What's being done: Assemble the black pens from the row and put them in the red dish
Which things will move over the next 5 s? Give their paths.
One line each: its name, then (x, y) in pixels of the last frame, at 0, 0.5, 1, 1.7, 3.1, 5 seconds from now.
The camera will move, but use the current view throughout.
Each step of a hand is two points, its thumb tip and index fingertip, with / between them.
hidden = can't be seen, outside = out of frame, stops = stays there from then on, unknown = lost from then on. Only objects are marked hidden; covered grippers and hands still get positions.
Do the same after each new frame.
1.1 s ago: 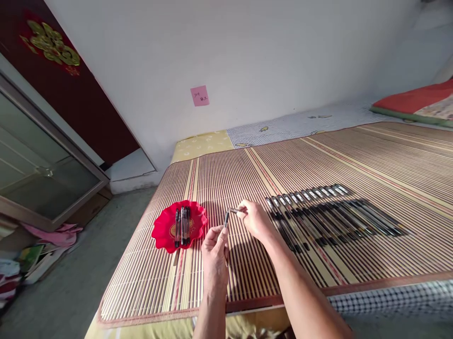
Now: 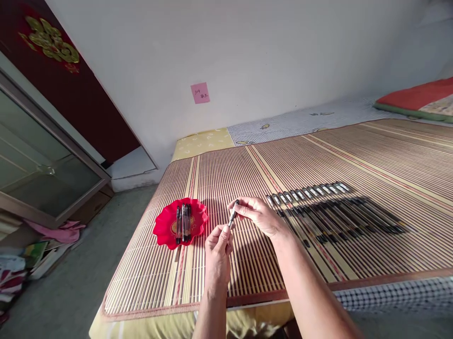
black pen: (230, 225) (228, 225) (229, 223) (217, 220) hidden (177, 217)
clear pen cap: (234, 208) (230, 211) (231, 211) (220, 208) hidden (177, 208)
left hand: (229, 226)/(230, 233) (229, 228)/(228, 236) (231, 227)/(228, 231) (214, 229)/(214, 229) (177, 226)/(177, 221) (175, 221)/(174, 221)
right hand: (232, 206)/(228, 209) (226, 211)/(225, 215) (232, 200)/(224, 206) (234, 198)/(236, 207) (232, 217)/(239, 222) (231, 217)/(238, 223)

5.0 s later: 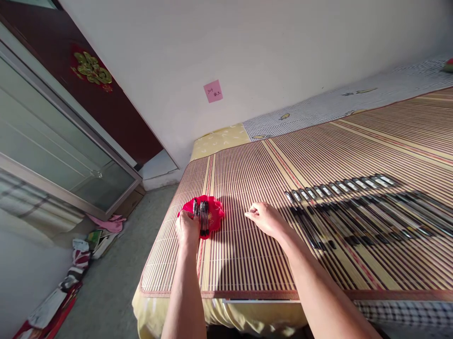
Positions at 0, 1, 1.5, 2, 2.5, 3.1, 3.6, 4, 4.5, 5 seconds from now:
left hand: (194, 216)/(193, 216) (196, 216)/(195, 218) (194, 219)/(197, 225) (201, 222)/(199, 226) (200, 222)/(198, 226) (198, 222)/(197, 226) (198, 223)/(197, 226) (199, 222)/(198, 227) (197, 223)/(197, 227) (197, 218)/(194, 222)

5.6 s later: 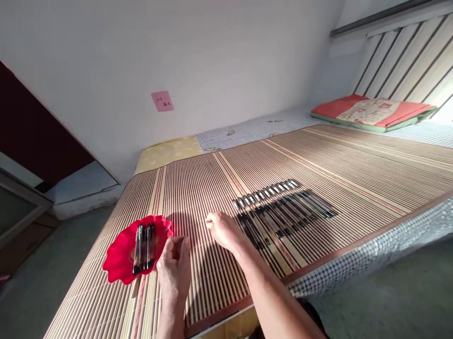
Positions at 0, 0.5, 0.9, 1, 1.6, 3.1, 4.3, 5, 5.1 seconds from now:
black pen barrel: (251, 234) (251, 234) (251, 234) (251, 234) (248, 238) (208, 245) (208, 247) (209, 241) (210, 241)
thin pen refill: hidden hidden hidden hidden hidden (216, 242) (220, 210) (212, 222) (213, 222)
left hand: (186, 238)/(186, 241) (192, 239)/(192, 244) (198, 241)/(198, 245) (198, 241)/(198, 245) (200, 239)/(200, 245) (216, 259)/(211, 238) (215, 246)/(220, 237) (212, 237)/(222, 235) (212, 238)/(223, 236)
right hand: (214, 223)/(212, 232) (248, 215)/(246, 222) unknown

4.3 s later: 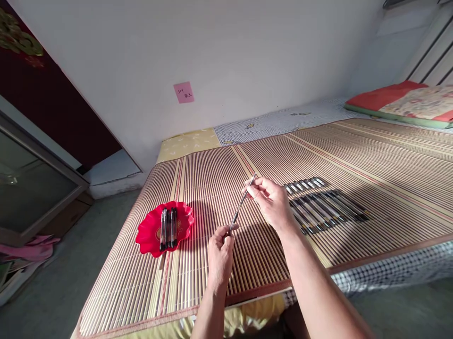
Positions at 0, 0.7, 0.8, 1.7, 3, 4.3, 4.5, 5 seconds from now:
black pen barrel: (229, 234) (232, 227) (233, 228) (236, 234) (238, 239) (224, 230) (225, 231) (228, 228)
thin pen refill: (243, 200) (233, 211) (234, 211) hidden hidden hidden hidden hidden
clear pen cap: (257, 197) (257, 197) (257, 197) (257, 197) hidden (241, 207) (240, 209) (237, 196)
left hand: (234, 234)/(238, 227) (232, 225)/(241, 225) (233, 226)/(242, 226) (237, 227)/(245, 232) (241, 230)/(244, 236) (226, 224)/(229, 227) (225, 224)/(229, 229) (231, 226)/(231, 232)
right hand: (246, 186)/(245, 186) (236, 200)/(231, 204) (235, 203)/(230, 207) unknown

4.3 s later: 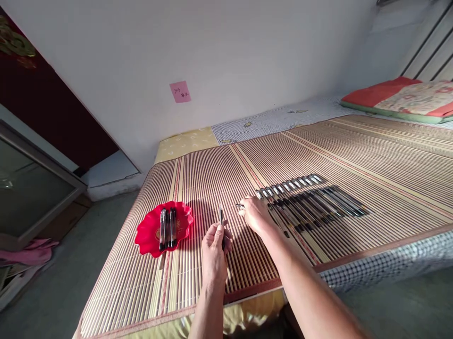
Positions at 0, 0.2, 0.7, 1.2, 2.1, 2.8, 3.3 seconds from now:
black pen barrel: (223, 229) (224, 229) (227, 226) (227, 228) (227, 228) (168, 225) (167, 228)
clear pen cap: (239, 205) (239, 208) (236, 194) (229, 207) (228, 207) (171, 209) (167, 216)
left hand: (225, 223)/(228, 225) (224, 223)/(228, 228) (230, 225)/(230, 231) (231, 226)/(229, 229) (231, 226)/(231, 233) (171, 232)/(170, 235) (164, 236)/(164, 241)
right hand: (242, 210)/(239, 209) (240, 209)/(236, 210) (237, 193)/(232, 186) (229, 206)/(227, 205) (227, 208)/(230, 208) (229, 201)/(231, 203) (229, 207)/(229, 210)

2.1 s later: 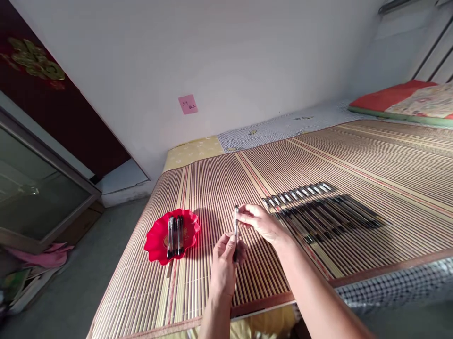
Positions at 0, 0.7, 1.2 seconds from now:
black pen barrel: (236, 236) (178, 232) (177, 234)
clear pen cap: (236, 216) (181, 216) (177, 223)
left hand: (239, 234)/(239, 242) (181, 238)/(180, 242) (174, 243)/(174, 247)

